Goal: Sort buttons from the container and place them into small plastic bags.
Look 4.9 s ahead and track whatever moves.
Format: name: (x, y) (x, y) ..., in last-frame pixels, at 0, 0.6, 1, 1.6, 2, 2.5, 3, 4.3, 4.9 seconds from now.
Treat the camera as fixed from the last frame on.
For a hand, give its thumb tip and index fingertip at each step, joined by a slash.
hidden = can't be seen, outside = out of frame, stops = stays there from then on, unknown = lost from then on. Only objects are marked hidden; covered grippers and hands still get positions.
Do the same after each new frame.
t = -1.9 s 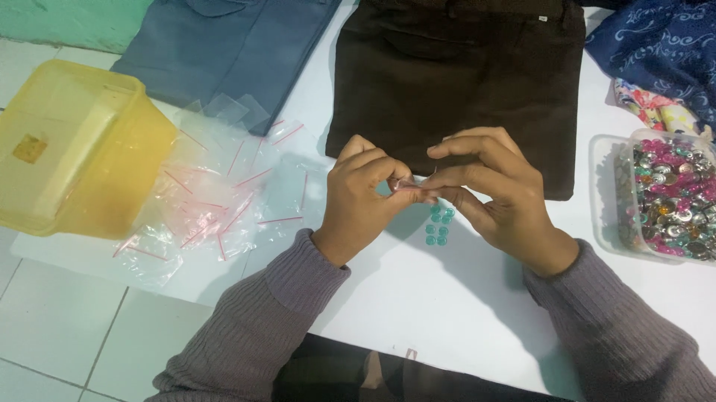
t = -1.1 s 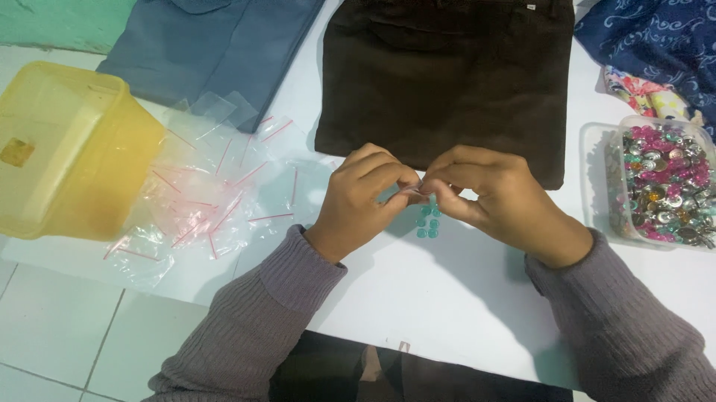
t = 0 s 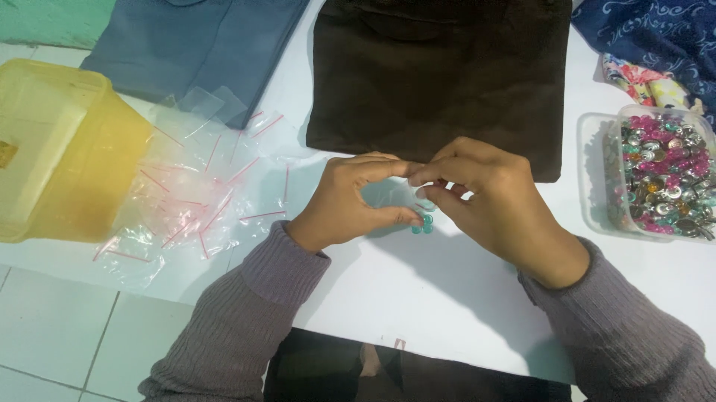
small clear zip bag: (405, 192) (397, 180) (384, 174) (393, 177) (403, 188) (400, 192) (407, 196) (407, 182) (403, 179)
teal button: (432, 201) (432, 201) (432, 201) (435, 202) (450, 188) (416, 197) hidden hidden hidden
left hand: (426, 224)/(426, 177) (420, 206)/(426, 177) (411, 198)/(417, 155) (413, 200)/(424, 155) (422, 214)/(425, 179) (422, 210)/(420, 185) (430, 235)/(408, 199) (406, 186)/(395, 177) (399, 175)/(396, 171)
right hand: (420, 188)/(413, 176) (427, 168)/(427, 149) (448, 207)/(437, 190) (444, 210)/(438, 200) (449, 201)/(450, 181) (417, 213)/(414, 200) (414, 195)/(410, 186) (415, 187)/(413, 185) (420, 182)/(409, 170)

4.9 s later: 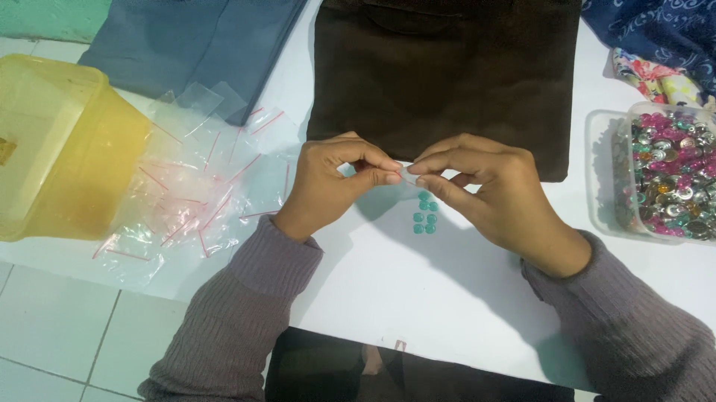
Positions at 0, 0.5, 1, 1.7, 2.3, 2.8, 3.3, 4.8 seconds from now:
teal button: (433, 207) (433, 207) (434, 209) (435, 190) (438, 183) (426, 188) (415, 174) (430, 165)
left hand: (401, 174)/(398, 169) (394, 174)/(391, 168) (395, 175)/(393, 169) (404, 184)/(400, 176) (404, 180)/(399, 174) (407, 183)/(402, 178) (407, 180)/(406, 182) (412, 178)/(388, 178)
right hand: (422, 181)/(411, 169) (453, 205)/(445, 191) (439, 215)/(433, 201) (435, 197)/(427, 185) (440, 189)/(433, 178) (429, 196)/(422, 184) (418, 179)/(408, 169) (428, 173)/(429, 158)

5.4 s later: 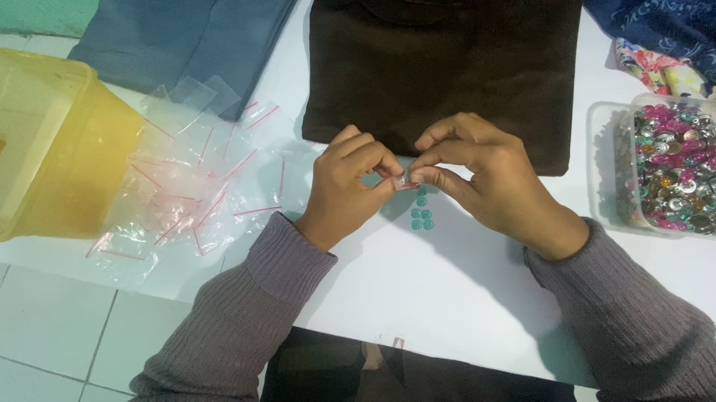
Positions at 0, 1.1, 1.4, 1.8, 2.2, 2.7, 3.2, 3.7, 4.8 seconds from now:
small clear zip bag: (404, 181) (403, 184) (404, 184) (411, 172) (401, 182) (402, 181) (411, 174) (412, 186) (415, 168)
teal button: hidden hidden hidden (427, 165) (425, 173) (430, 176) (434, 178) (429, 184) hidden
left hand: (404, 172)/(393, 179) (409, 167)/(391, 185) (404, 171)/(401, 180) (407, 164)/(412, 178) (424, 175)/(382, 182) (403, 169)/(394, 182) (403, 174)/(405, 179) (419, 178)/(394, 186) (430, 189)/(394, 160)
right hand: (414, 177)/(413, 170) (415, 182)/(412, 178) (414, 179)/(409, 167) (427, 169)/(422, 160) (423, 179)/(426, 165) (420, 196)/(414, 185) (438, 182)/(435, 173) (431, 189)/(427, 175) (416, 164)/(432, 161)

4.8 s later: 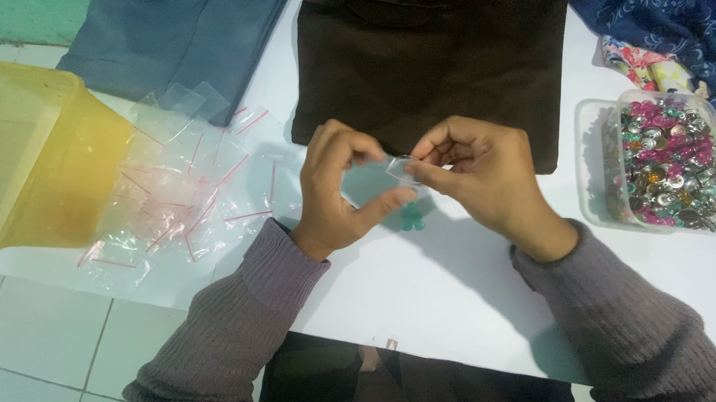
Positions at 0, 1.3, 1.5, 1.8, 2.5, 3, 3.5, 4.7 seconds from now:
small clear zip bag: (402, 171) (403, 175) (402, 180) (403, 178) (397, 176) (383, 167) (381, 166) (386, 164)
left hand: (415, 192)/(380, 164) (410, 188)/(405, 146) (413, 188)/(413, 150) (411, 186)/(410, 148) (409, 184)/(399, 141) (397, 179)/(395, 139) (397, 184)/(393, 141) (406, 183)/(398, 132)
right hand: (403, 167)/(418, 164) (394, 164)/(404, 159) (392, 161)/(407, 160) (394, 163)/(405, 154) (387, 168)/(393, 148) (429, 198)/(409, 188) (425, 199)/(416, 186) (416, 205)/(405, 201)

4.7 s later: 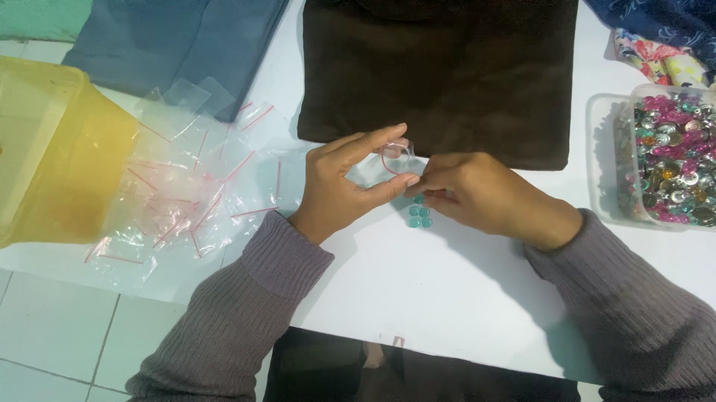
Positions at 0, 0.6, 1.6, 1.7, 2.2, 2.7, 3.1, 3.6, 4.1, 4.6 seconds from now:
small clear zip bag: (394, 159) (395, 161) (406, 176) (400, 172) (399, 173) (402, 173) (414, 182) (413, 179) (393, 154) (400, 163)
teal button: (423, 212) (423, 212) (423, 212) (423, 212) (423, 212) (423, 212) (423, 212) (423, 212) (423, 212) (450, 176)
teal button: (425, 222) (425, 222) (425, 222) (425, 222) (425, 222) (438, 223) (451, 179) hidden hidden hidden
left hand: (413, 178)/(406, 126) (415, 179)/(407, 128) (427, 194)/(411, 145) (420, 188)/(411, 140) (418, 193)/(416, 144) (419, 192)/(418, 146) (436, 201)/(427, 163) (432, 197)/(423, 156) (410, 170)/(404, 124) (416, 181)/(415, 136)
right hand: (423, 200)/(412, 197) (426, 209)/(420, 198) (426, 190)/(431, 168) (431, 203)/(437, 196) (431, 234)/(431, 200) (432, 231)/(428, 191) (431, 190)/(468, 136) (441, 177)/(459, 151) (430, 225)/(417, 188) (442, 185)/(450, 143)

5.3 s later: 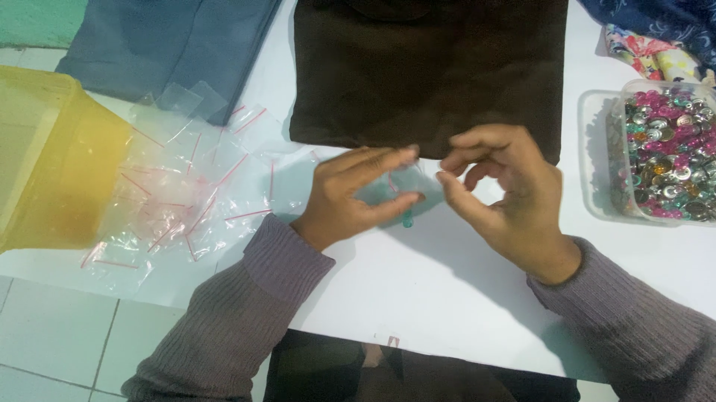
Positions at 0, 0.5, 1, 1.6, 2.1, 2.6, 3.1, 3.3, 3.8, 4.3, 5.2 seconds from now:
small clear zip bag: (405, 180) (378, 149) (379, 156) (408, 189) (387, 159) (378, 148) (413, 189) (413, 187) (410, 171) (413, 187) (413, 188)
teal button: (407, 214) (407, 214) (407, 214) (407, 214) (407, 214) (419, 200) (431, 180) hidden hidden hidden hidden
teal button: (407, 222) (415, 217) (417, 206) (421, 186) hidden hidden hidden hidden hidden hidden hidden
left hand: (422, 193)/(413, 154) (397, 165)/(385, 119) (402, 171)/(390, 124) (428, 198)/(421, 160) (412, 175)/(393, 132) (397, 164)/(382, 118) (436, 203)/(425, 162) (434, 200)/(422, 155) (429, 185)/(412, 137) (408, 167)/(409, 154) (407, 162)/(405, 169)
right hand: (440, 177)/(459, 142) (410, 228)/(414, 184) (427, 195)/(445, 149) (421, 190)/(457, 158) (438, 186)/(447, 159) (420, 208)/(410, 183) (427, 184)/(438, 170) (422, 192)/(436, 168) (415, 193)/(437, 153) (432, 168)/(430, 146) (434, 162)/(431, 167)

